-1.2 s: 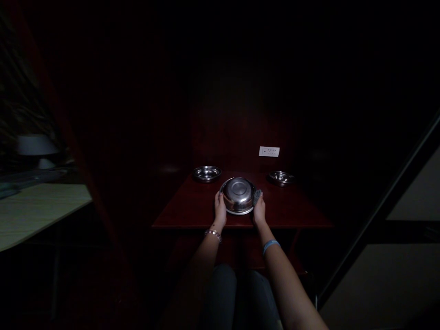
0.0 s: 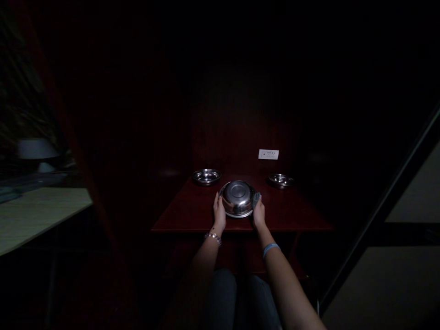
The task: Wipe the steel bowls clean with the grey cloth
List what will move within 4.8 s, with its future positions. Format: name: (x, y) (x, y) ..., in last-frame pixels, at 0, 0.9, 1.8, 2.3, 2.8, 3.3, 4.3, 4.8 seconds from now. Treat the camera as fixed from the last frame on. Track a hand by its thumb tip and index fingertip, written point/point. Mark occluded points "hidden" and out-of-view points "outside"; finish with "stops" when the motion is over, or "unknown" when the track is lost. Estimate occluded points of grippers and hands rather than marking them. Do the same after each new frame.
left hand: (221, 196)/(219, 191) (233, 196)/(234, 195) (224, 195)/(227, 193) (224, 196)/(223, 194) (226, 196)/(225, 191) stops

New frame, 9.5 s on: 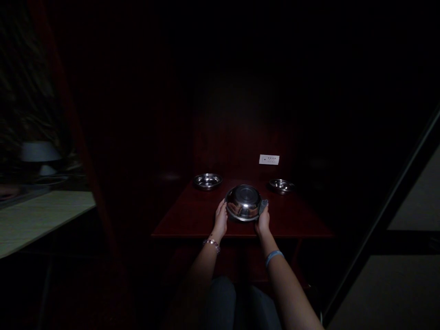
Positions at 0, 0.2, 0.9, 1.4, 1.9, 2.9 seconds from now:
left hand: (227, 203)/(227, 198) (231, 202)/(229, 197) (224, 201)/(226, 197) (230, 202)/(232, 201) (227, 202)/(230, 200) (234, 201)/(236, 203)

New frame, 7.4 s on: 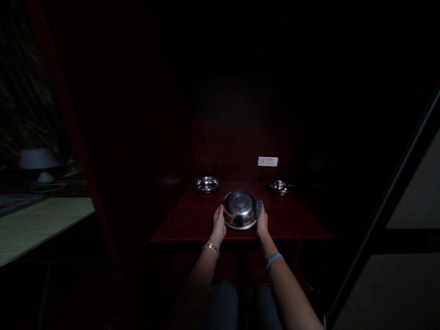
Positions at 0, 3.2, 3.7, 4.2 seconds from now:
grey cloth: (259, 207) (269, 210) stops
right hand: (261, 204)/(254, 202) (269, 207)/(263, 204) stops

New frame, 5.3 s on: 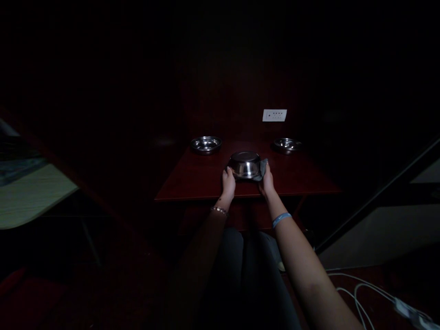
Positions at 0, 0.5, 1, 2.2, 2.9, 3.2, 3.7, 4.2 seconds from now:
grey cloth: (263, 168) (265, 168) (269, 169) (269, 170) (269, 169) (270, 170) stops
left hand: (228, 167)/(232, 170) (226, 167)/(231, 167) (227, 168)/(231, 173) (228, 170)/(229, 166) (230, 170)/(229, 165) (233, 173)/(231, 166) (238, 172)/(240, 159) (236, 173)/(239, 160)

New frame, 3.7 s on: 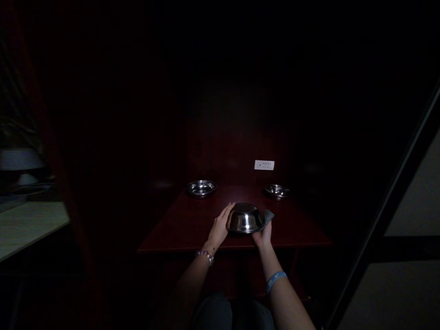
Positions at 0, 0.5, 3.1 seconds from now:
grey cloth: (267, 217) (267, 218) (244, 204)
right hand: (265, 212)/(261, 211) (266, 212)/(262, 210) (247, 210)/(246, 202)

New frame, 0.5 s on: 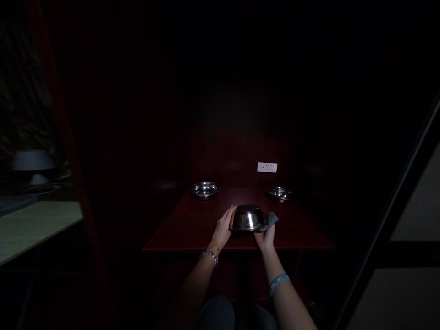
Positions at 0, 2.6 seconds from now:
grey cloth: (270, 220) (247, 205)
right hand: (269, 214)/(264, 212) (250, 211)/(249, 203)

